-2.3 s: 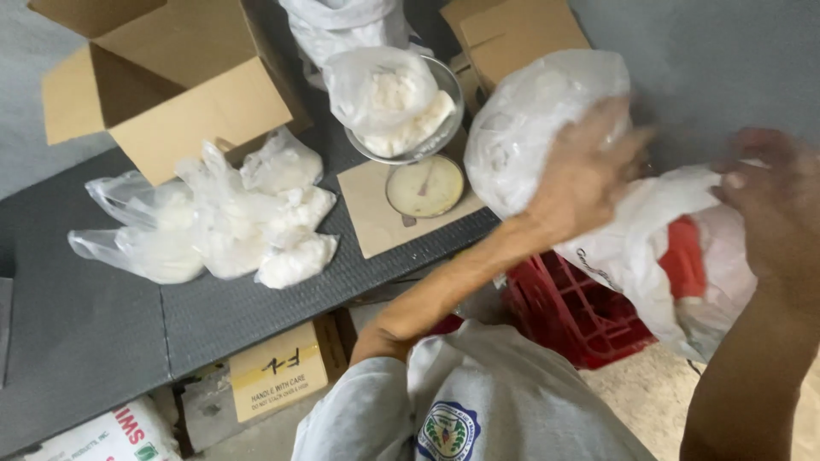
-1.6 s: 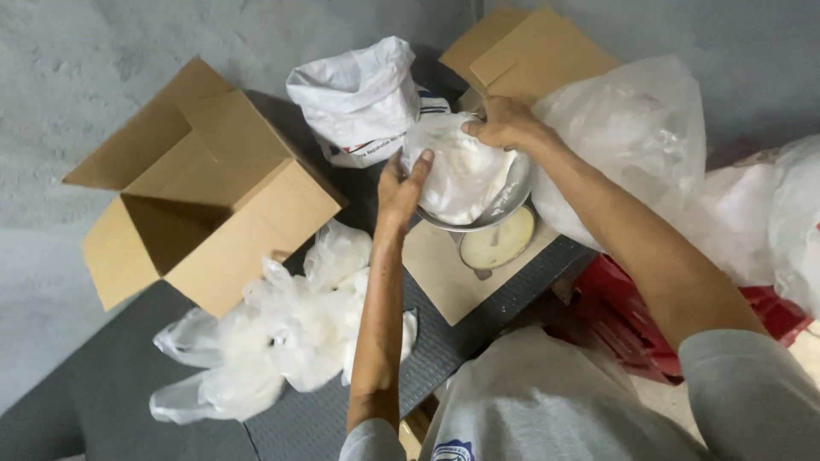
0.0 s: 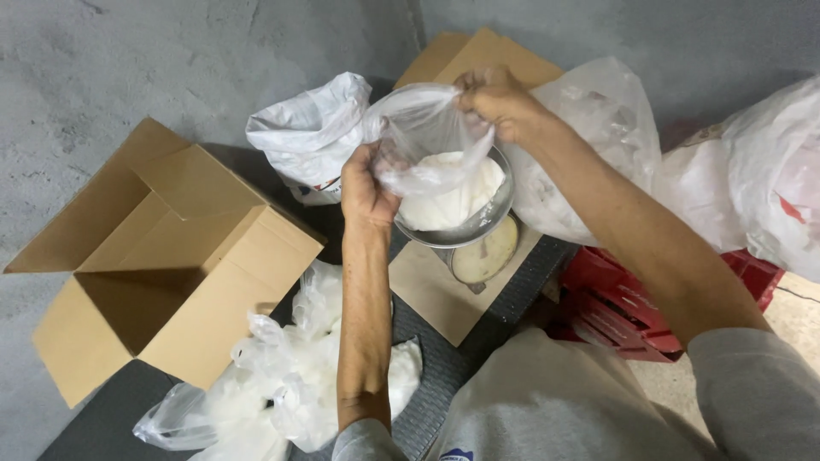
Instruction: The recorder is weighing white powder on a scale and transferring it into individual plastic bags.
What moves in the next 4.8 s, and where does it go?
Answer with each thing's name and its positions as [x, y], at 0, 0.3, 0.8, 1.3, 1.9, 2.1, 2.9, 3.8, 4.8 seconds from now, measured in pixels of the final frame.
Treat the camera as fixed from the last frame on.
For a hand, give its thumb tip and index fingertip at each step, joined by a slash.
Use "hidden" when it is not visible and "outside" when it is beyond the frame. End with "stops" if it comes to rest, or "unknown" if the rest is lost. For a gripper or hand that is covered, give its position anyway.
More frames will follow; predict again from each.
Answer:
left hand: [377, 145]/[385, 138] [339, 100]/[350, 81] [448, 30]/[437, 11] [407, 5]/[416, 11] [443, 197]/[381, 136] [458, 193]/[414, 135] [441, 146]/[446, 152] [460, 163]/[462, 157] [451, 167]/[448, 164]
right hand: [457, 100]/[456, 93] [458, 43]/[454, 34] unknown

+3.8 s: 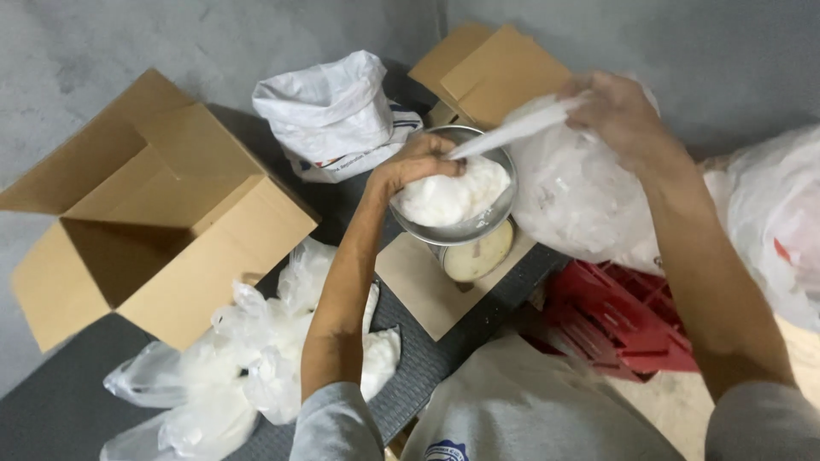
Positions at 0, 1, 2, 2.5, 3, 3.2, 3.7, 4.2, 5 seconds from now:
knotted clear bag of white powder: [454, 192] [452, 183] [455, 181] [459, 173] [441, 181] [441, 180] [454, 178] stops
left hand: [460, 167]/[463, 161] [450, 170]/[447, 166] [428, 176]/[430, 161] [431, 163]/[431, 150] [425, 160]/[422, 149] [432, 160]/[428, 150] [442, 157]/[435, 150] [431, 159]/[429, 153] [438, 164]/[432, 160]
right hand: [567, 117]/[556, 106] [396, 280]/[372, 245] [426, 129]/[427, 134] [461, 98]/[462, 81] [438, 168]/[437, 153] [443, 165]/[444, 155] [453, 150]/[456, 143] [446, 154]/[445, 150] [447, 153]/[447, 148]

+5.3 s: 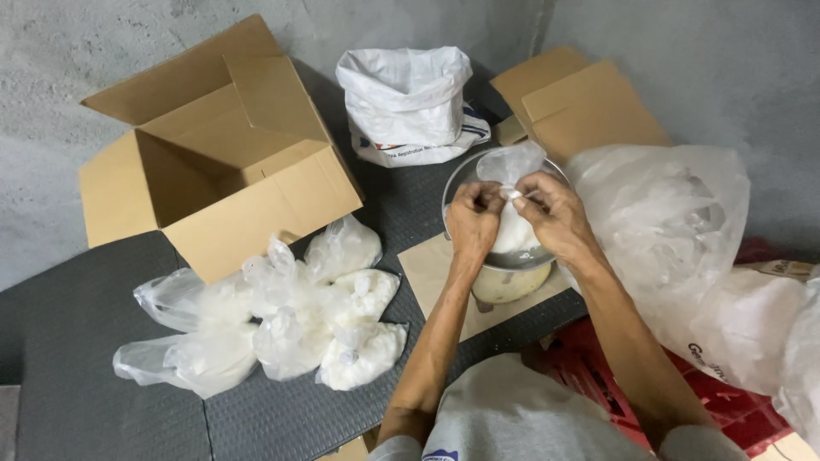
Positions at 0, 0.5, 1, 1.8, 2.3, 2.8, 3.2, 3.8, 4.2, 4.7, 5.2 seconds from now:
knotted clear bag of white powder: [512, 220] [512, 213] [516, 216] [520, 205] [490, 210] [482, 206] [383, 300] [357, 331] [329, 339] [312, 349] [305, 344]
loose-topped bag of white powder: [291, 341] [291, 341] [291, 341] [291, 341] [291, 341] [291, 341] [269, 350] [284, 368] [260, 392] [252, 400] [252, 400]
left hand: [499, 195]/[493, 186] [518, 200]/[511, 180] [510, 208]/[511, 188] [501, 198]/[492, 182] [510, 185]/[501, 178] [470, 192]/[460, 179] [310, 332]/[262, 295] [221, 364]/[227, 354] [203, 382]/[209, 369] [249, 343]/[243, 315] [298, 339]/[290, 314]
right hand: [511, 202]/[513, 196] [515, 196]/[514, 188] [517, 207]/[526, 194] [520, 224]/[522, 179] [510, 198]/[503, 192] [495, 199]/[487, 191] [360, 301]/[364, 294] [319, 326]/[325, 316] [284, 326]/[299, 324] [295, 329]/[306, 319] [345, 341]/[348, 326]

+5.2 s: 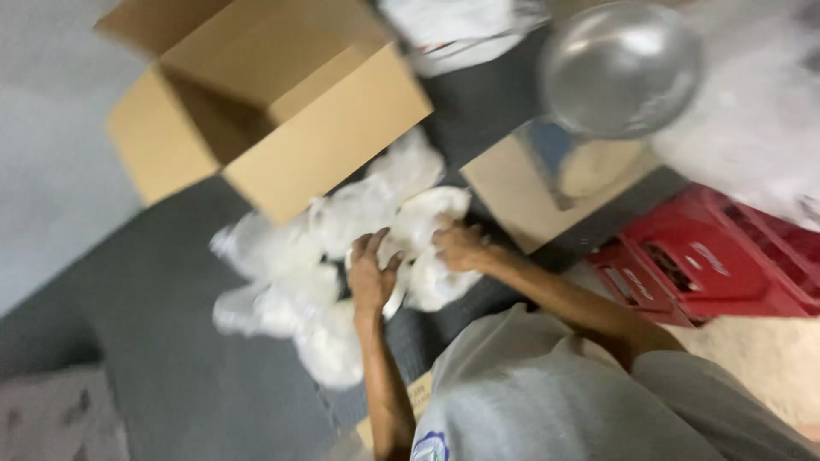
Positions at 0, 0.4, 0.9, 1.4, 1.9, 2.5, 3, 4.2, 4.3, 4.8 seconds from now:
thin clear plastic bag: hidden hidden hidden hidden hidden outside outside [740, 232] [721, 235] [599, 220]
left hand: [402, 256]/[389, 233] [480, 210]/[469, 214] [672, 233]/[680, 216] [807, 236]/outside [812, 172]/outside outside/[810, 117] [815, 138]/[800, 132] [653, 219]/[660, 210] [626, 219]/[634, 211] [539, 223]/[531, 211]
right hand: [437, 257]/[435, 243] [482, 229]/[490, 227] [733, 188]/[740, 171] outside outside outside outside [813, 287]/[787, 278] [804, 258]/[773, 256] [680, 187]/[656, 185]

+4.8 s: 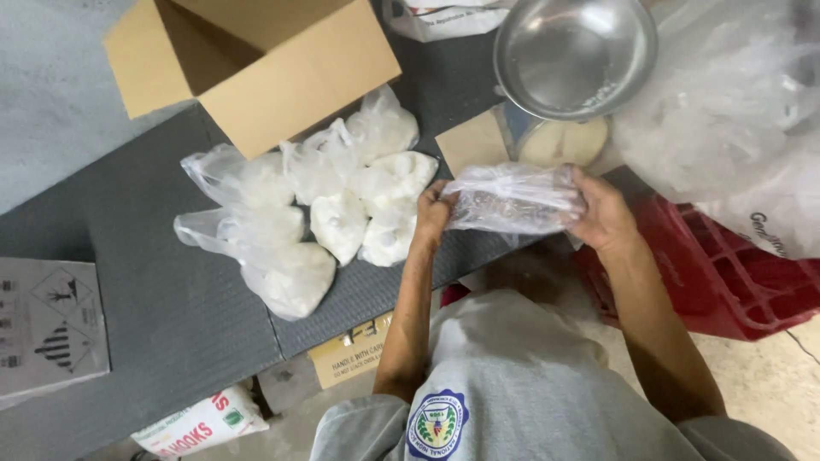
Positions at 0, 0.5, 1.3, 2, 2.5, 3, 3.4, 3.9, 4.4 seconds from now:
knotted clear bag of white powder: [389, 236] [389, 236] [397, 235] [488, 232] [456, 227] [461, 194] [471, 193] [462, 211] [469, 213]
thin clear plastic bag: [510, 200] [480, 202] [416, 155] [465, 163] [481, 169] [481, 186] [476, 199] [466, 212] [472, 213]
left hand: [461, 197]/[459, 187] [426, 203]/[430, 194] [351, 149]/[363, 150] [403, 160]/[417, 160] [411, 179]/[434, 180] [407, 190]/[421, 191] [420, 185]/[440, 190] [400, 184]/[396, 164] [423, 221]/[430, 210]
right hand: [574, 175]/[559, 172] [525, 163]/[509, 163] [392, 230]/[376, 218] [477, 201]/[485, 203] [480, 204]/[479, 205] [482, 183]/[479, 181] [469, 195]/[470, 195] [474, 181]/[484, 166] [482, 189]/[491, 183]

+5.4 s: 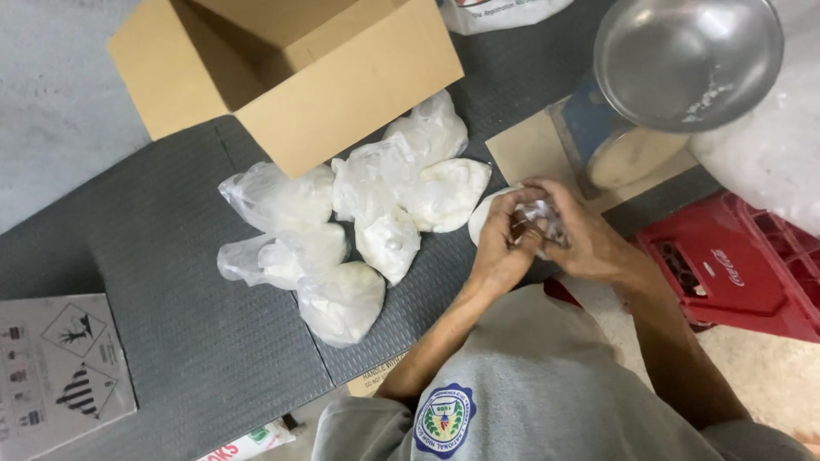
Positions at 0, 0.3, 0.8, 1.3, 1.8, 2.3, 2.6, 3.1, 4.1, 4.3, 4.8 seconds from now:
knotted clear bag of white powder: [510, 220] [512, 219] [504, 158] [484, 104] stops
thin clear plastic bag: [515, 220] [513, 217] [505, 154] [482, 100] stops
thin clear plastic bag: hidden hidden hidden hidden hidden hidden hidden hidden outside outside [763, 180]
left hand: [539, 223]/[539, 196] [473, 190]/[481, 170] [451, 208]/[451, 195] [443, 208]/[443, 193] [511, 182]/[509, 175] [622, 213]/[635, 202] [736, 235]/[746, 223] [813, 215]/[815, 192] [807, 214]/[805, 194] [792, 201]/[774, 184] [708, 172]/[710, 172]
right hand: [540, 230]/[536, 179] [529, 203]/[523, 170] [516, 106]/[513, 75] [465, 89]/[459, 68] [515, 166]/[506, 158] [720, 189]/[715, 175] [789, 147]/outside outside outside outside [798, 223]/[795, 204]

